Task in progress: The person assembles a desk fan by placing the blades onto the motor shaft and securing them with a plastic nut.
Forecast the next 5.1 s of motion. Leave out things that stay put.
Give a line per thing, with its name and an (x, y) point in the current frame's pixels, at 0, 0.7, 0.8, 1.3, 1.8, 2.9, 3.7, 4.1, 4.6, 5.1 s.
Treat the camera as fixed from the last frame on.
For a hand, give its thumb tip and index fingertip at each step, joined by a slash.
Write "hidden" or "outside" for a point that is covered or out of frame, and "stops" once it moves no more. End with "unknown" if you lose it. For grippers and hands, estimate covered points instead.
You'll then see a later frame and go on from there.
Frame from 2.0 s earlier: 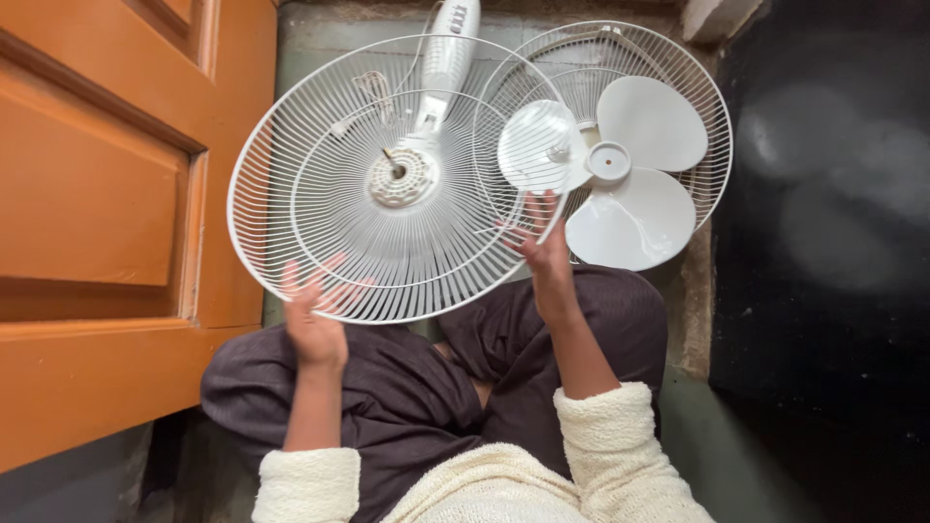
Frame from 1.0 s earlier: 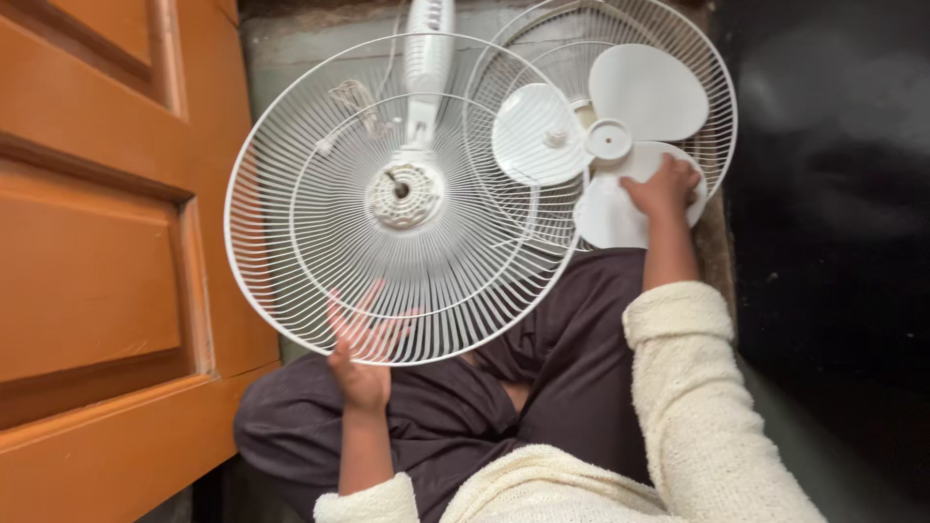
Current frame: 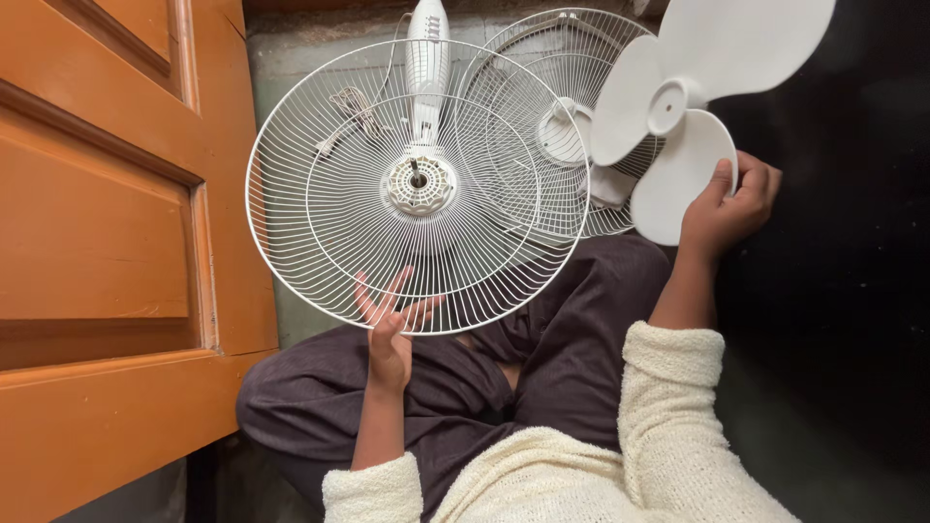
white desk fan body with rear wire grille: (418, 185) (407, 201) (411, 218) (433, 242) (440, 244) stops
white three-blade fan propeller: (670, 108) (627, 76) (532, 121) (410, 245) (418, 235) (435, 230) (423, 237) (425, 240) (432, 236) (435, 236)
left hand: (396, 315)/(358, 269) (408, 344)/(367, 290) (413, 351)/(373, 301) (434, 409)/(393, 341) (436, 411)/(397, 345) (443, 418)/(397, 353) (436, 413)/(430, 360) (441, 418)/(400, 357) stops
right hand: (728, 162)/(728, 162) (730, 191)/(735, 193) (661, 202)/(661, 196) (549, 251)/(544, 246) (569, 253)/(564, 247) (571, 253)/(566, 249) (570, 255)/(564, 251) (573, 253)/(565, 250) stops

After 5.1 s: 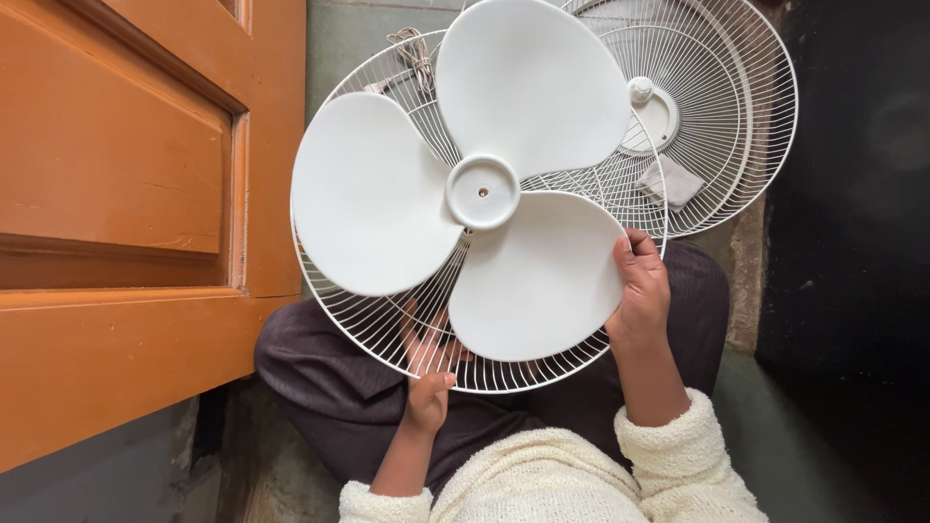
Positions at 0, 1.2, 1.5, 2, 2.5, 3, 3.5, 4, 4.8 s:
white three-blade fan propeller: (482, 192) (496, 195) (464, 198) (467, 208) (468, 217) (473, 214) (478, 218) (462, 212) (462, 214)
left hand: (446, 379)/(417, 311) (511, 235)/(469, 165) (489, 235)/(431, 171) (468, 245)/(438, 177) (477, 256)/(425, 184) (475, 254)/(436, 183) (481, 253)/(447, 185) (491, 246)/(441, 175) (482, 252)/(446, 176)
right hand: (627, 239)/(619, 233) (600, 264)/(638, 233) (524, 268)/(534, 200) (475, 250)/(490, 173) (478, 256)/(490, 179) (476, 256)/(497, 178) (488, 255)/(513, 187) (492, 262)/(504, 209) (464, 262)/(443, 170)

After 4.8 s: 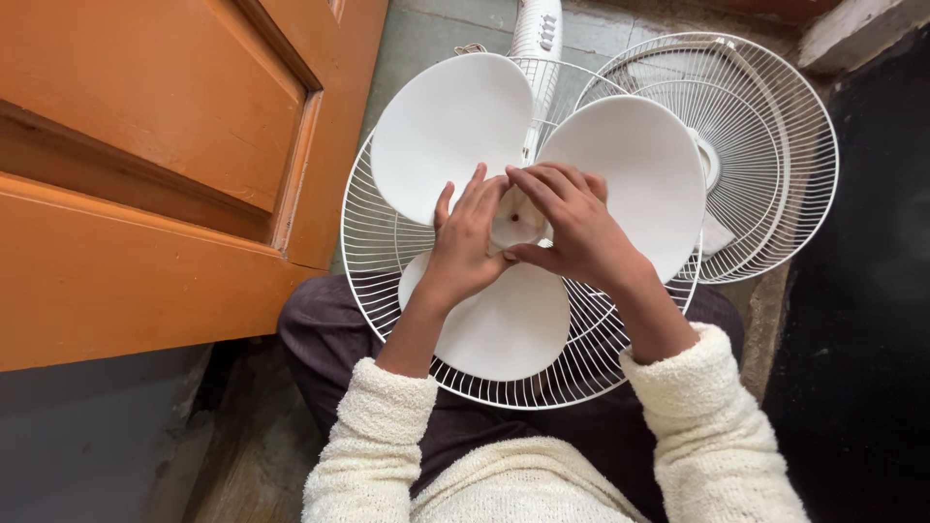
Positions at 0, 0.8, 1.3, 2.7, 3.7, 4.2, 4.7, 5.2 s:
white three-blade fan propeller: (516, 216) (508, 211) (498, 211) stops
left hand: (525, 257)/(506, 181) (513, 266)/(495, 201) (522, 283)/(475, 187) (483, 264)/(460, 193) (485, 252)/(463, 196) (440, 227)/(422, 198) (447, 247)/(430, 234) (452, 262)/(446, 260)
right hand: (511, 259)/(510, 170) (493, 240)/(521, 178) (505, 251)/(488, 169) (505, 246)/(460, 186) (538, 202)/(476, 176) (526, 243)/(470, 181) (509, 251)/(499, 174) (501, 247)/(459, 185)

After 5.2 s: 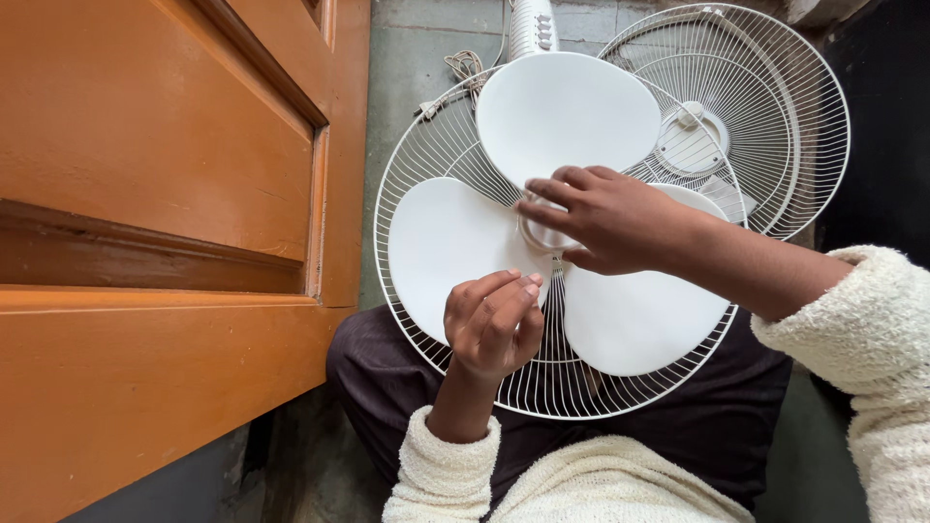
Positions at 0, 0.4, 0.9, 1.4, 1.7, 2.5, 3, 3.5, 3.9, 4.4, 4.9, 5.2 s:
white three-blade fan propeller: (552, 218) (548, 224) (551, 225) (557, 227) (564, 228) (585, 221) (574, 219) (584, 221) (588, 217) (589, 220) (575, 231) (579, 231)
small white plastic nut: (690, 113) (690, 113) (690, 113) (690, 113) (690, 113) (690, 113) (690, 113) (690, 113) (693, 110) (739, 76) (652, 191) (585, 234)
left hand: (532, 293)/(529, 292) (539, 296)/(535, 291) (534, 275)/(516, 247) (545, 290)/(513, 239) (554, 273)/(543, 238) (586, 221)/(575, 210) (598, 229)/(580, 200) (587, 226)/(589, 206) (589, 220)/(592, 205) (593, 221)/(588, 217) (587, 249)/(580, 205) (584, 253)/(569, 209)
right hand: (560, 261)/(509, 205) (545, 264)/(514, 211) (529, 255)/(561, 197) (564, 265)/(602, 229) (557, 278)/(600, 260) (575, 320)/(571, 291) (760, 261)/(763, 210) (729, 123)/(739, 99) (711, 105)/(708, 84) (792, 57)/(788, 40) (706, 201)/(691, 173) (610, 252)/(599, 233)

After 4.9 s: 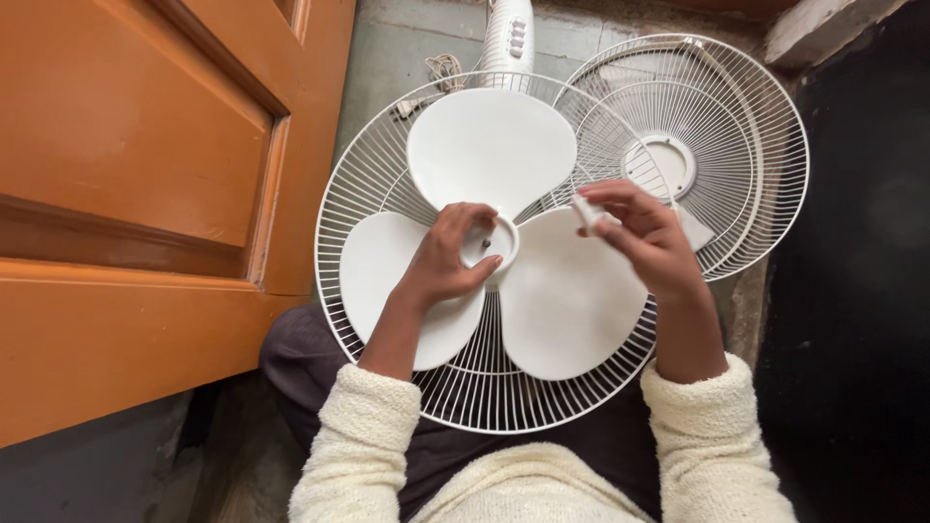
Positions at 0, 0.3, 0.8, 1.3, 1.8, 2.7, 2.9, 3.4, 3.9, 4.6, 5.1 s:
white three-blade fan propeller: (487, 243) (488, 243) (484, 250) (494, 257) stops
small white plastic nut: (586, 212) (517, 246) (506, 247) (508, 258) (500, 261) (500, 258) (499, 260) stops
left hand: (497, 262)/(493, 218) (492, 265)/(480, 221) (485, 280)/(476, 221) (492, 287)/(491, 232) (493, 294)/(493, 240) (489, 280)/(488, 244) stops
right hand: (596, 228)/(585, 200) (506, 267)/(496, 247) (488, 259)/(498, 222) (495, 269)/(510, 236) (493, 273)/(508, 243) (507, 270)/(518, 248) (504, 273)/(515, 247) (506, 276)/(522, 243) (516, 271)/(522, 258) (513, 283)/(520, 263) (521, 270)/(523, 257)

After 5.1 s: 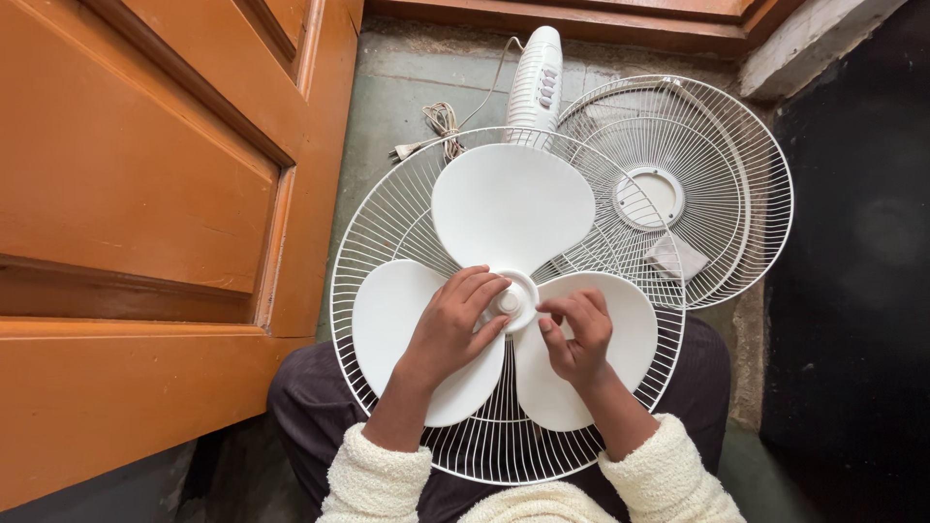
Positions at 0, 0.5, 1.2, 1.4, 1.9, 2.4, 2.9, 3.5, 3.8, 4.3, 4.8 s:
left hand: (506, 323)/(503, 282) (509, 324)/(507, 283) (511, 330)/(509, 287) (509, 326)/(508, 290) (507, 321)/(509, 294) (503, 316)/(506, 305) (501, 319)/(501, 309) (499, 313)/(500, 302) stops
right hand: (534, 311)/(535, 298) (531, 330)/(538, 299) (518, 322)/(533, 299) stops

